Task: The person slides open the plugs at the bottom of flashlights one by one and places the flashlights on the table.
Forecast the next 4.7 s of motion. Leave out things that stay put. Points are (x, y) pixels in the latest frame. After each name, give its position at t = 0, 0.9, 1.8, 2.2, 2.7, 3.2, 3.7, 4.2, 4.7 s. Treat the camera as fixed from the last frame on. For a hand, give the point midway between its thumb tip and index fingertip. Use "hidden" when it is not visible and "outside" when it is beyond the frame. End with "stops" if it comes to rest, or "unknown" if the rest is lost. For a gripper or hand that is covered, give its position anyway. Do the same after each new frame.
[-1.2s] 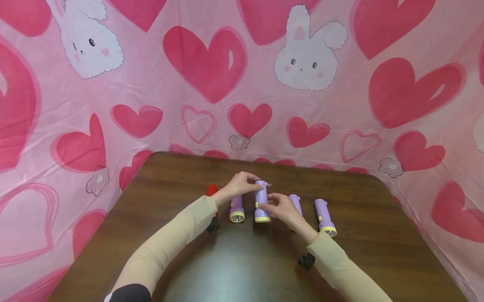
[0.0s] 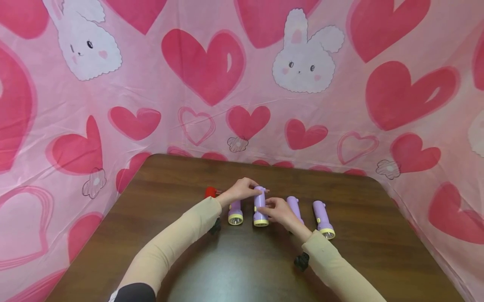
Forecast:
right hand: (261, 209) (262, 209) (262, 209) (262, 209) (262, 209) (267, 205) (276, 199) (287, 197) (298, 203)

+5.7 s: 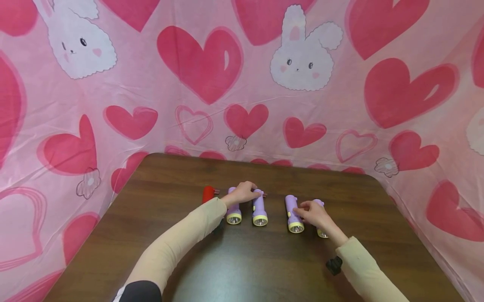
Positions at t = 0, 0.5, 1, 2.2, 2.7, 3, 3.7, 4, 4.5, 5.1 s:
purple flashlight with yellow rim: (293, 213) (293, 213) (293, 213) (293, 212) (291, 209) (289, 206) (286, 204) (284, 204) (280, 205) (276, 207)
left hand: (260, 195) (259, 194) (261, 194) (259, 193) (257, 186) (257, 185) (262, 184) (265, 186) (269, 189) (269, 191)
right hand: (300, 211) (296, 214) (295, 215) (295, 213) (293, 210) (291, 207) (288, 204) (285, 203) (282, 204) (276, 207)

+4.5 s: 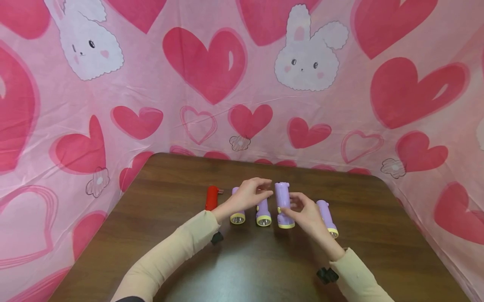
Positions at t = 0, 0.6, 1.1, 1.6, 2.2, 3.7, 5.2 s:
purple flashlight with yellow rim: (284, 205) (279, 207) (279, 206) (279, 207) (278, 207) stops
right hand: (285, 204) (280, 207) (281, 207) (278, 207) (278, 207) (276, 207) (274, 208)

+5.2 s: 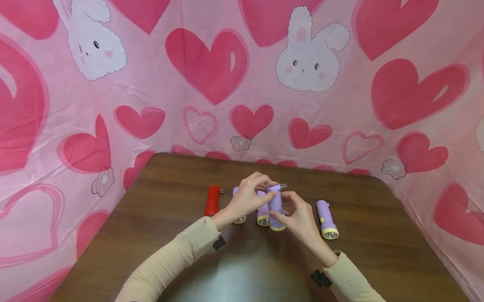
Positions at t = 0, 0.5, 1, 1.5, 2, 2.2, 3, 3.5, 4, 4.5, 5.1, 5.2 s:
purple flashlight with yellow rim: (275, 206) (277, 205) (281, 201) (285, 200) (287, 200) (287, 200) (288, 203) (289, 206) (289, 207) stops
left hand: (276, 193) (278, 188) (283, 183) (286, 182) (288, 182) (288, 182) (289, 186) (289, 189) (289, 191) (289, 193) (288, 196) (288, 197)
right hand: (275, 207) (276, 205) (281, 200) (285, 198) (287, 198) (288, 198) (289, 202) (290, 205) (290, 206) stops

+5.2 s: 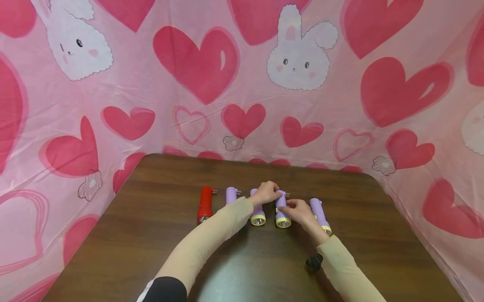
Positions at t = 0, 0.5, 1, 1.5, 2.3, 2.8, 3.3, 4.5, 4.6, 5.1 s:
right hand: (283, 208) (284, 209) (286, 208) (295, 205) (317, 203) (324, 208) (324, 214) (322, 217) stops

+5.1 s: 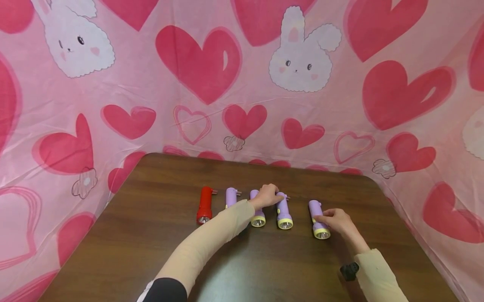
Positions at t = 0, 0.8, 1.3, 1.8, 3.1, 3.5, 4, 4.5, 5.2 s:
purple flashlight with yellow rim: (318, 219) (316, 215) (313, 212) (309, 210) (300, 208) (298, 209) (296, 208) stops
left hand: (280, 200) (281, 195) (281, 191) (284, 193) (294, 196) (295, 195) (294, 194) (297, 194) (296, 189)
right hand: (321, 219) (320, 215) (316, 212) (312, 211) (302, 207) (300, 208) stops

